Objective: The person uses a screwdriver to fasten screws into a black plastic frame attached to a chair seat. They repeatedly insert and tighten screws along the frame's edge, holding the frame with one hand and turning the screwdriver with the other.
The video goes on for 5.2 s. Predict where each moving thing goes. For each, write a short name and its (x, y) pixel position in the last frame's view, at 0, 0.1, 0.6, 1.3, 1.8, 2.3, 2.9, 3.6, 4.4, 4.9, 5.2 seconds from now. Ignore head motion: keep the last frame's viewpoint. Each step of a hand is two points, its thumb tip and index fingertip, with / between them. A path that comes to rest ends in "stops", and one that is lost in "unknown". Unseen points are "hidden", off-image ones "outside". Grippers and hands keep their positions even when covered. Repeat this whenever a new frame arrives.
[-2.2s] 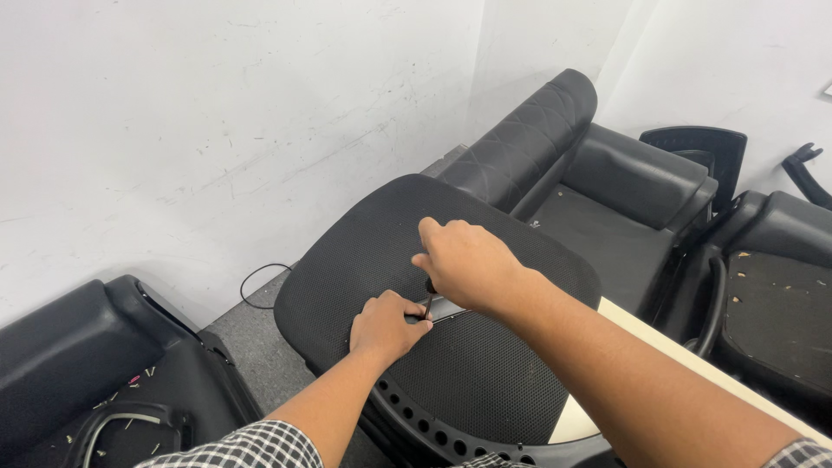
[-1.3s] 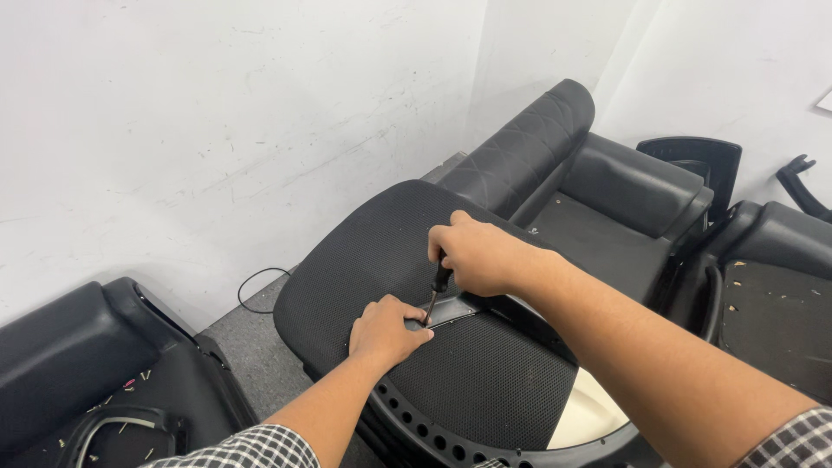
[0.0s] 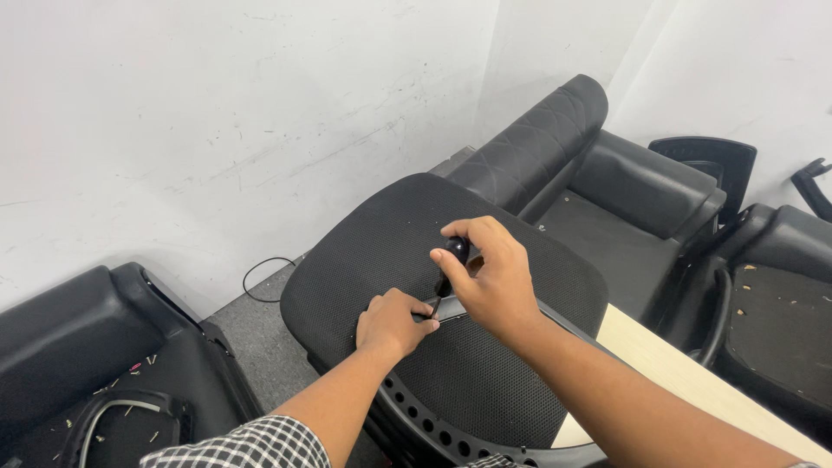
black-handled screwdriver: (445, 279) (445, 278) (443, 281) (441, 279) (441, 281) (443, 282) (450, 287) (437, 284) (483, 281) (517, 332) (518, 359)
black plastic armrest frame with holes: (458, 306) (458, 306) (457, 306) (459, 305) (457, 306) (462, 305) (465, 302) (457, 305) (464, 304) (471, 296) (475, 297)
left hand: (438, 326)/(434, 319) (438, 325)/(434, 319) (436, 326)/(434, 323) (436, 326)/(434, 322) (436, 325)/(434, 320) (428, 329)/(428, 306) (418, 332)/(404, 298) (415, 337)/(401, 328) (424, 334)/(414, 309) (423, 329)/(423, 323) (423, 328)/(417, 331)
right hand: (437, 252)/(446, 238) (438, 254)/(446, 231) (440, 253)/(443, 230) (443, 251)/(440, 232) (441, 257)/(435, 239) (442, 262)/(443, 239) (450, 263)/(459, 264) (438, 276)/(433, 257) (498, 266)/(505, 261) (546, 319)/(547, 326) (553, 359)/(549, 362)

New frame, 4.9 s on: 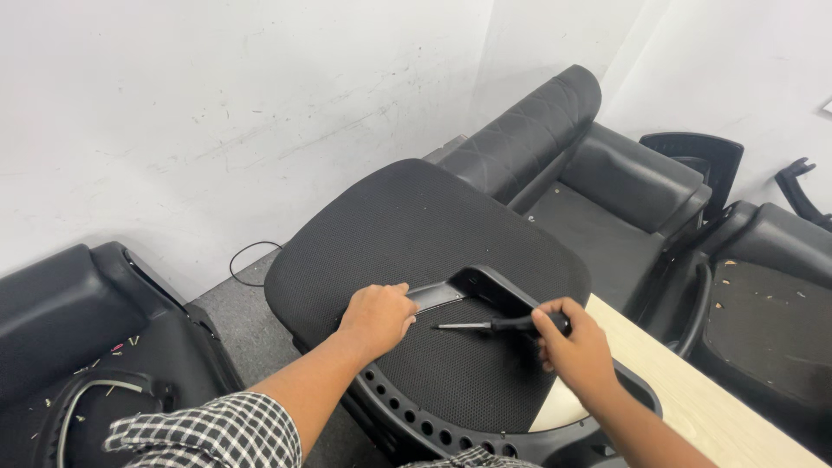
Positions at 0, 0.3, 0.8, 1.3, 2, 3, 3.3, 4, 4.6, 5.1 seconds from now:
black-handled screwdriver: (506, 325) (505, 351) (480, 343) (472, 340) (479, 313) (462, 288) (470, 279) (482, 288) (503, 297) (516, 295)
left hand: (413, 319)/(413, 313) (413, 318)/(407, 320) (396, 326)/(402, 310) (396, 327)/(398, 320) (376, 289)/(368, 315) (383, 292)/(393, 291) (378, 291)/(375, 285) (386, 303)/(386, 302) (419, 321)/(420, 325) (437, 318)/(433, 320)
right hand: (535, 313)/(536, 320) (539, 353)/(535, 356) (511, 353)/(519, 345) (499, 350)/(511, 348) (502, 308)/(511, 312) (498, 267)/(491, 278) (520, 258)/(510, 267) (533, 262)/(520, 274) (551, 262)/(536, 273) (565, 260)/(549, 271)

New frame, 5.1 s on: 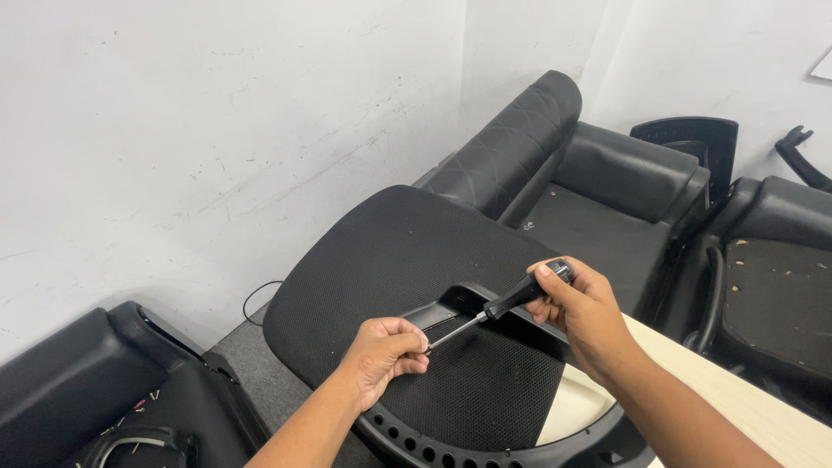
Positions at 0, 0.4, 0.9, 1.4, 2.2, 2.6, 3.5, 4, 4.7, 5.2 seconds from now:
black-handled screwdriver: (499, 307) (499, 304) (508, 294) (501, 298) (490, 302) (495, 302) (492, 292) (480, 298) (491, 282) (455, 275)
small black screw: hidden (427, 342) (433, 327) (425, 330) (415, 335) (419, 335) (414, 322) (403, 331) (414, 306) (413, 304)
left hand: (428, 338)/(424, 341) (421, 335)/(424, 335) (413, 325)/(415, 328) (413, 334)/(417, 331) (407, 336)/(412, 334) (408, 333)/(410, 332) (403, 325)/(401, 310) (396, 333)/(394, 319) (380, 330)/(361, 318) (396, 389)/(388, 344)
right hand: (541, 267)/(528, 279) (543, 267)/(530, 277) (557, 263)/(543, 275) (548, 266)/(535, 276) (538, 266)/(524, 277) (543, 266)/(528, 277) (543, 259)/(532, 274) (525, 273)/(512, 268) (526, 264)/(526, 257) (465, 271)/(473, 250)

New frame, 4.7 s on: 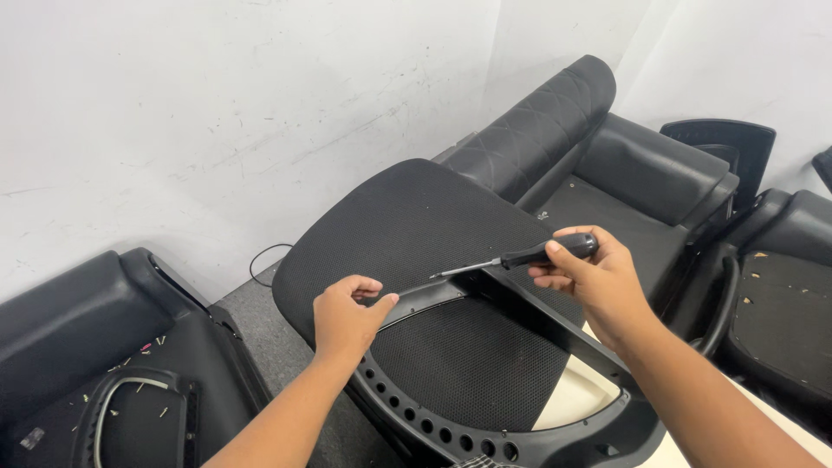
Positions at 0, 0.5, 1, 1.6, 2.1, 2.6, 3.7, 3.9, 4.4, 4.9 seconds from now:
black-handled screwdriver: (515, 259) (478, 248) (465, 249) (456, 258) (464, 259) (456, 260) (449, 264) (449, 264) (443, 266) (451, 262)
black plastic armrest frame with holes: (458, 286) (470, 299) (485, 311) (486, 315) (487, 314) (488, 313) (493, 320) stops
small black screw: (434, 276) (432, 274) (427, 281) (433, 290) (432, 293) (433, 291) (443, 293) stops
left hand: (397, 296)/(379, 282) (406, 356)/(402, 312) (438, 384)/(416, 326) (443, 396)/(417, 330) (443, 402)/(415, 333) (422, 375)/(419, 332) (448, 387)/(427, 336) (453, 388)/(429, 335) (456, 397)/(430, 335) (444, 404)/(429, 336)
right hand: (554, 243)/(554, 237) (490, 245)/(500, 225) (471, 247)/(479, 224) (456, 253)/(461, 234) (471, 241)/(474, 240) (452, 234)/(465, 229) (461, 254)/(457, 242) (459, 250)/(453, 241) (445, 256)/(448, 262) (467, 252)/(463, 236)

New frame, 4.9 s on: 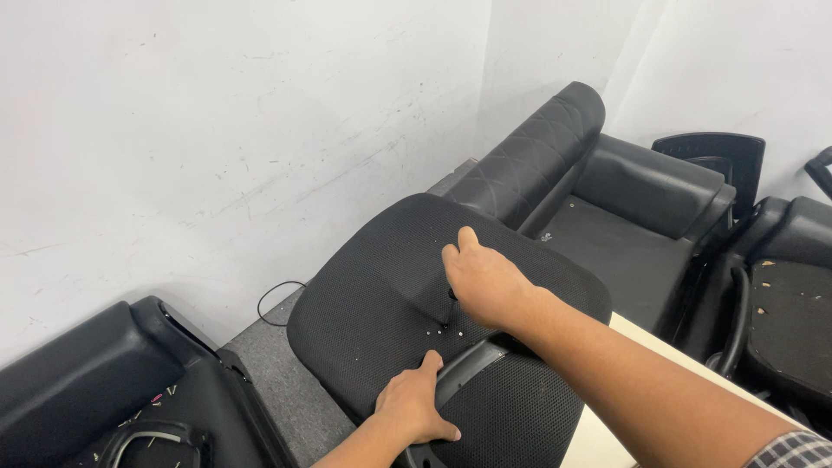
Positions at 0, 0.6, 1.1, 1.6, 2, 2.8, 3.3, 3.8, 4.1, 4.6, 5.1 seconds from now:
black-handled screwdriver: (452, 294) (450, 304) (452, 304) (448, 299) (442, 296) (449, 290) (442, 288) (486, 280) (507, 307) (529, 318) (506, 312)
black plastic armrest frame with holes: (497, 347) (498, 349) (497, 351) (497, 349) (497, 349) (494, 348) (495, 345) (495, 346) (493, 344) (476, 339) (449, 330)
left hand: (455, 441)/(435, 370) (457, 437)/(437, 369) (459, 438)/(438, 370) (453, 441)/(437, 371) (457, 440)/(436, 371) (456, 436)/(432, 365) (455, 435)/(433, 369) (455, 424)/(432, 374) (452, 418)/(430, 376) (439, 371)/(421, 391) (408, 363)/(399, 393)
right hand: (468, 283)/(463, 267) (459, 283)/(455, 267) (464, 294)/(462, 274) (435, 276)/(456, 263) (458, 296)/(439, 285) (453, 285)/(450, 264) (442, 291)/(437, 275) (495, 268)/(503, 252) (535, 295)/(539, 287) (561, 301)/(568, 292) (522, 302)/(532, 287)

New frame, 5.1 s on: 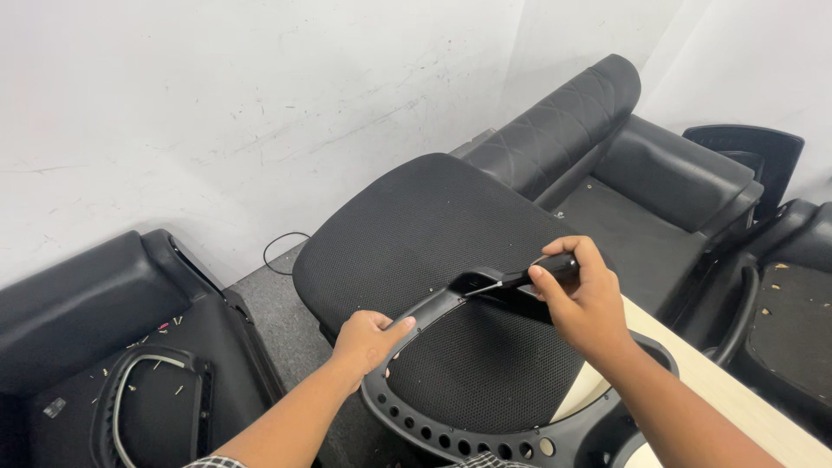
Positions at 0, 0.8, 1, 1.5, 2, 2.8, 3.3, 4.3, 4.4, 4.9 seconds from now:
black-handled screwdriver: (519, 278) (493, 272) (490, 274) (498, 286) (503, 288) (483, 272) (483, 276) (477, 263) stops
left hand: (413, 320)/(402, 347) (413, 316)/(394, 337) (413, 314)/(393, 333) (423, 338)/(393, 335) (425, 335)/(395, 335) (418, 323)/(387, 329) stops
right hand: (537, 270)/(548, 256) (496, 266)/(505, 251) (491, 276)/(496, 263) (506, 288)/(510, 277) (517, 289)/(523, 276) (484, 261)/(493, 251) (475, 248)/(512, 265) (473, 265)/(473, 242) (462, 253)/(472, 240) (506, 255)/(494, 249)

